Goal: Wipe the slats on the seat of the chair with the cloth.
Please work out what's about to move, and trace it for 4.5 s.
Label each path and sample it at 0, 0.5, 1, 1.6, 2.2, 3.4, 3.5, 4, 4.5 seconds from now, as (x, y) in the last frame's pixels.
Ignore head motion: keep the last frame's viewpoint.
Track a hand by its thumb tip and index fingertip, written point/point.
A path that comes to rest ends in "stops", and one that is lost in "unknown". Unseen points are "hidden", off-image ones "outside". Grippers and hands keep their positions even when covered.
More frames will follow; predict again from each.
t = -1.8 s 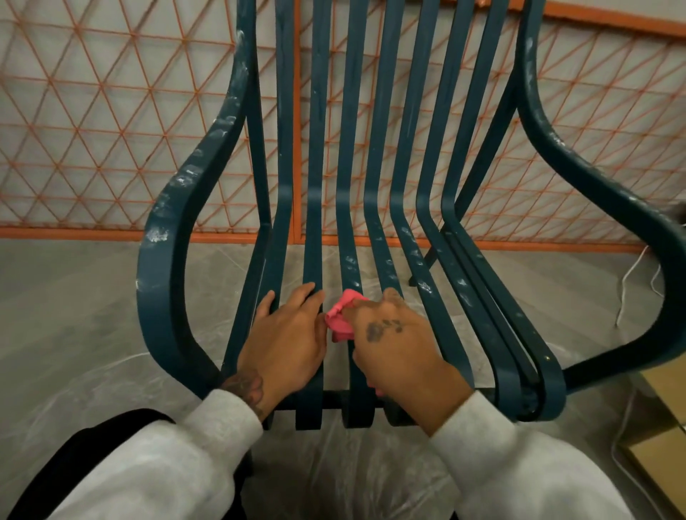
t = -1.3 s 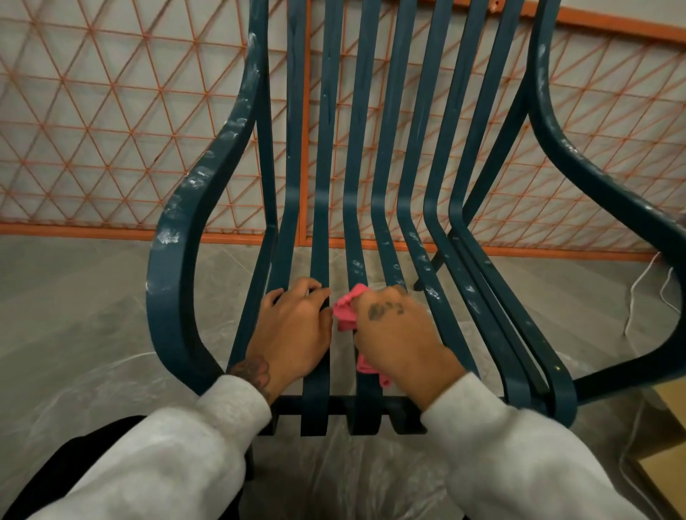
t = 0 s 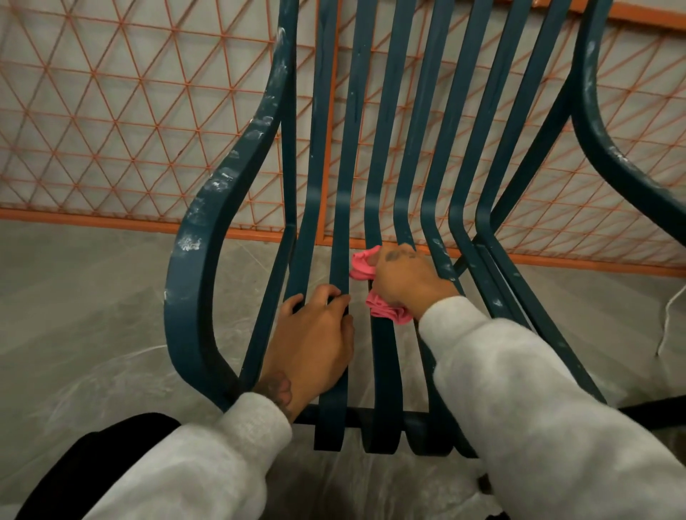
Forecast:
pink cloth: (375, 289) (377, 293) (375, 311) (413, 303) (378, 245) (375, 260) (377, 279) (377, 343) (444, 431)
left hand: (349, 311)/(352, 296) (351, 311)/(353, 294) (348, 309)/(346, 289) (351, 303)/(343, 277) (350, 297)/(340, 269) (351, 299)/(343, 271) (351, 299)/(343, 271) (339, 305)/(341, 283) (367, 333)/(377, 323)
right hand: (382, 276)/(379, 256) (387, 285)/(379, 259) (381, 297)/(376, 277) (403, 275)/(401, 288) (376, 228)/(372, 216) (376, 249)/(369, 235) (377, 260)/(374, 242) (385, 349)/(362, 328) (455, 404)/(412, 372)

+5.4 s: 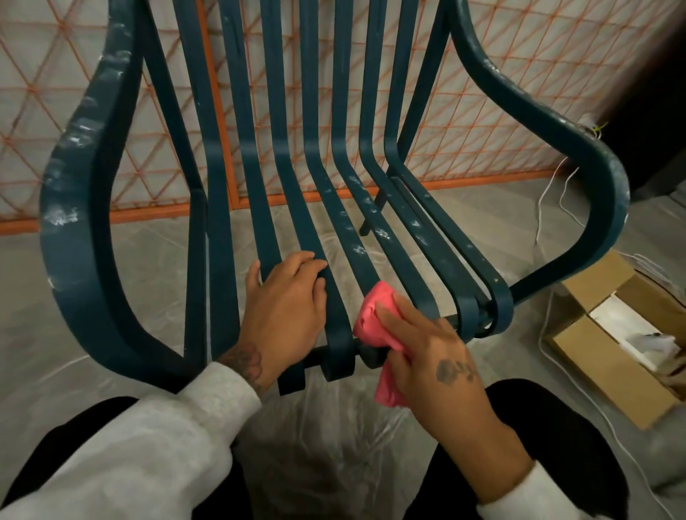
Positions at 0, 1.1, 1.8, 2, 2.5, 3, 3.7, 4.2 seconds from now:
pink cloth: (379, 330) (365, 391) (378, 350) (375, 305) (390, 285) (357, 275) (352, 262) (379, 246)
left hand: (319, 278)/(323, 261) (320, 279)/(323, 260) (322, 280)/(323, 259) (322, 279)/(323, 257) (314, 257)/(307, 239) (313, 249)/(302, 229) (319, 228)/(305, 213) (318, 226)/(307, 210)
right hand: (393, 352)/(377, 314) (382, 390)/(375, 359) (389, 336)/(392, 313) (386, 297)/(373, 286) (408, 249)/(384, 238) (360, 268)/(351, 260) (358, 245)/(348, 236) (389, 220)/(363, 209)

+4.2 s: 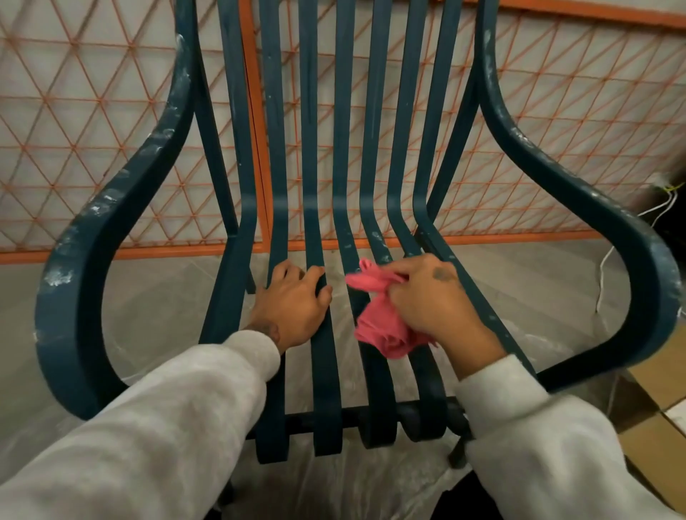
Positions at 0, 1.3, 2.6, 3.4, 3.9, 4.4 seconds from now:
pink cloth: (384, 311) (349, 288) (357, 307) (345, 257) (342, 248) (344, 285)
left hand: (328, 283)/(321, 266) (327, 284)/(321, 264) (323, 259)/(316, 247) stops
right hand: (396, 285)/(371, 272) (356, 287)/(356, 264) (363, 297)/(344, 275) (340, 252)/(346, 225) (340, 238)/(345, 216) (337, 302)/(338, 273)

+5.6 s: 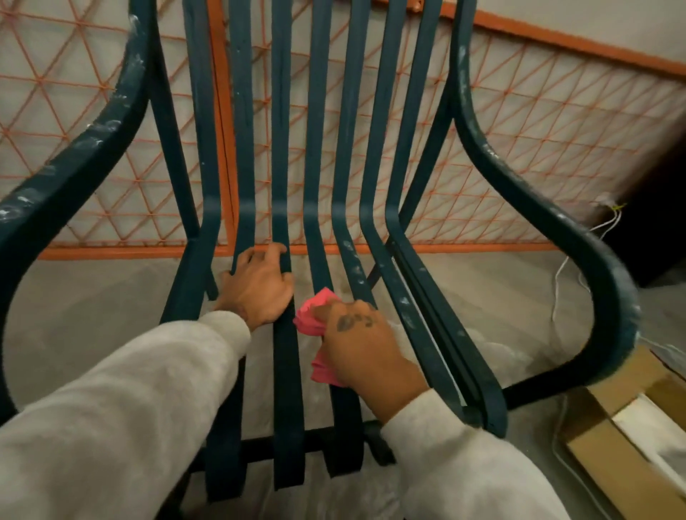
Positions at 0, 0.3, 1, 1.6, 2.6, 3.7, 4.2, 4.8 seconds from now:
pink cloth: (318, 330) (337, 378) (396, 382) (379, 403) (370, 350) (368, 350) (371, 361) (372, 354)
left hand: (284, 272)/(282, 246) (291, 269)/(290, 247) (335, 298)/(333, 281) (331, 299)/(332, 282) (330, 298)/(333, 282) (330, 298)/(332, 280) (331, 299)/(333, 280) (337, 279)/(325, 263)
right hand: (314, 363)/(317, 317) (342, 372)/(317, 341) (407, 360)/(381, 339) (371, 432)/(369, 394) (371, 371)/(365, 333) (376, 341)/(372, 323) (385, 361)/(370, 341) (386, 354)/(365, 338)

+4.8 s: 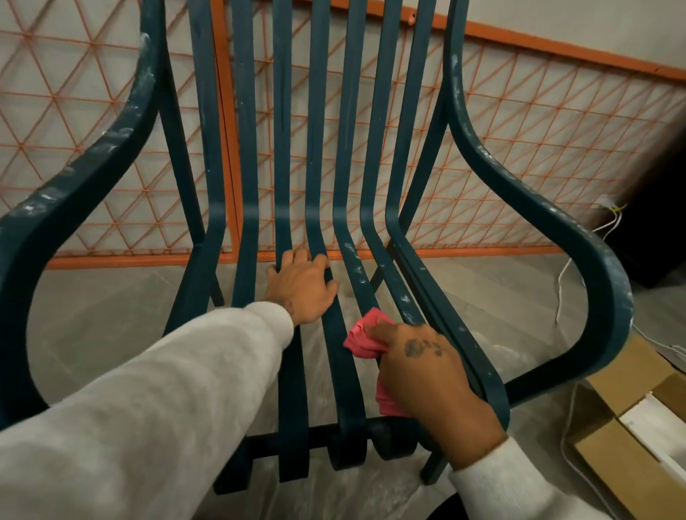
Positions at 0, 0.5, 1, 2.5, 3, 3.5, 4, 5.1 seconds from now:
pink cloth: (373, 347) (359, 284) (360, 305) (343, 255) (353, 274) (359, 299) (360, 304) (355, 281)
right hand: (386, 347)/(366, 332) (367, 258)/(358, 245) (365, 302)/(360, 285) (349, 244)/(353, 230) (354, 265)/(355, 245) (364, 292)/(360, 270) (361, 322)/(363, 295) (361, 287)/(363, 264)

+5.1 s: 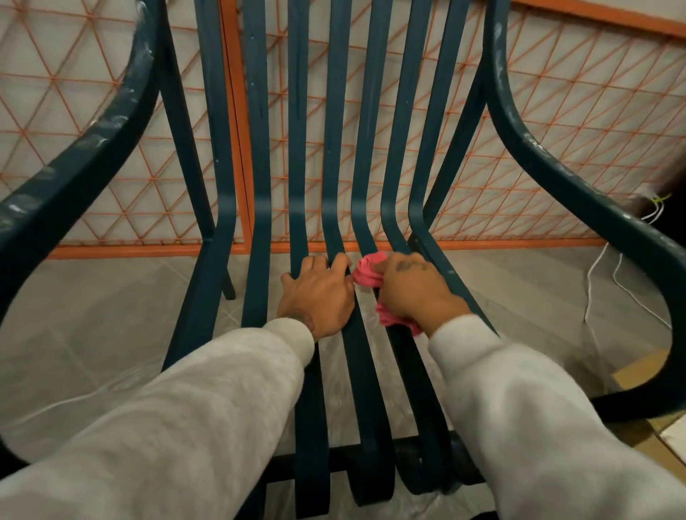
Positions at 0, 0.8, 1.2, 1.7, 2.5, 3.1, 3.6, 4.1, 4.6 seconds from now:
pink cloth: (377, 287) (376, 289) (384, 313) (409, 385) (429, 457) outside (475, 491) (479, 470) (415, 487)
left hand: (351, 274)/(348, 267) (349, 273)/(347, 267) (348, 273)/(347, 266) (354, 284)/(352, 269) (420, 348)/(421, 333) stops
right hand: (384, 295)/(386, 268) (381, 303)/(387, 275) (387, 325)/(388, 304) (422, 397)/(405, 374) (444, 476)/(419, 431) outside (481, 502)/(506, 473) (489, 490)/(486, 448) (424, 517)/(423, 468)

